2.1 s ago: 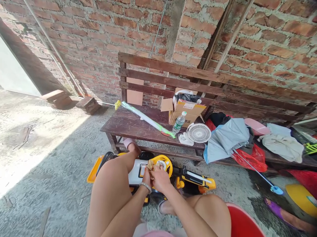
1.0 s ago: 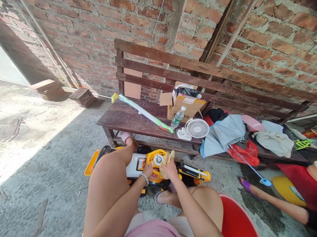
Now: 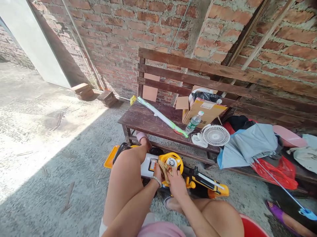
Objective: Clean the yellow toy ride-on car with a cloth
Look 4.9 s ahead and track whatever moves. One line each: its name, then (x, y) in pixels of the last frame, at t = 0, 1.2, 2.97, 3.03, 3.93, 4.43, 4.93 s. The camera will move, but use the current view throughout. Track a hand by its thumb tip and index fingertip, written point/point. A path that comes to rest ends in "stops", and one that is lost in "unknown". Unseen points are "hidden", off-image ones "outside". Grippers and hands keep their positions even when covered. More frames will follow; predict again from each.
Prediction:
yellowish-beige cleaning cloth: (164, 170) (169, 191) hidden hidden hidden (176, 181) (179, 181)
left hand: (160, 161)/(168, 164) (166, 164)/(163, 163) (165, 170)/(164, 160) stops
right hand: (172, 181)/(166, 172) (167, 184)/(168, 182) (167, 180)/(166, 169) (167, 180)/(166, 170) unknown

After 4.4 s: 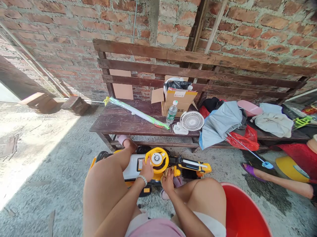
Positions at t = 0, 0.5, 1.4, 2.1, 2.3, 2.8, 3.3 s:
yellowish-beige cleaning cloth: (166, 174) (168, 173) (172, 172) (175, 157) (171, 155) (193, 159) (188, 157)
right hand: (165, 177)/(168, 168) (153, 181)/(148, 175) (174, 170)/(168, 168) (171, 159)/(171, 158) (174, 156)/(175, 156) (197, 162)/(196, 162) (194, 160)/(189, 159)

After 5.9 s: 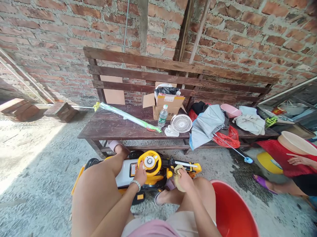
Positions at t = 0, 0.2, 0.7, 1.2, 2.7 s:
yellowish-beige cleaning cloth: (178, 178) (176, 162) (171, 160) (191, 168) (134, 165)
right hand: (179, 175)/(175, 170) (178, 159)/(175, 155) (174, 156)/(172, 157) (193, 163)/(193, 163) (136, 165)/(133, 163)

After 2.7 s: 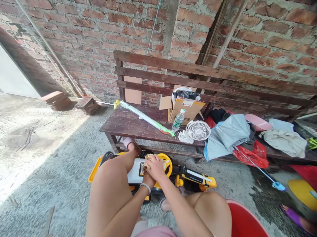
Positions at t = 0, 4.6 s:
yellowish-beige cleaning cloth: (146, 165) (157, 179)
right hand: (147, 165)/(145, 163) (163, 186)/(158, 182)

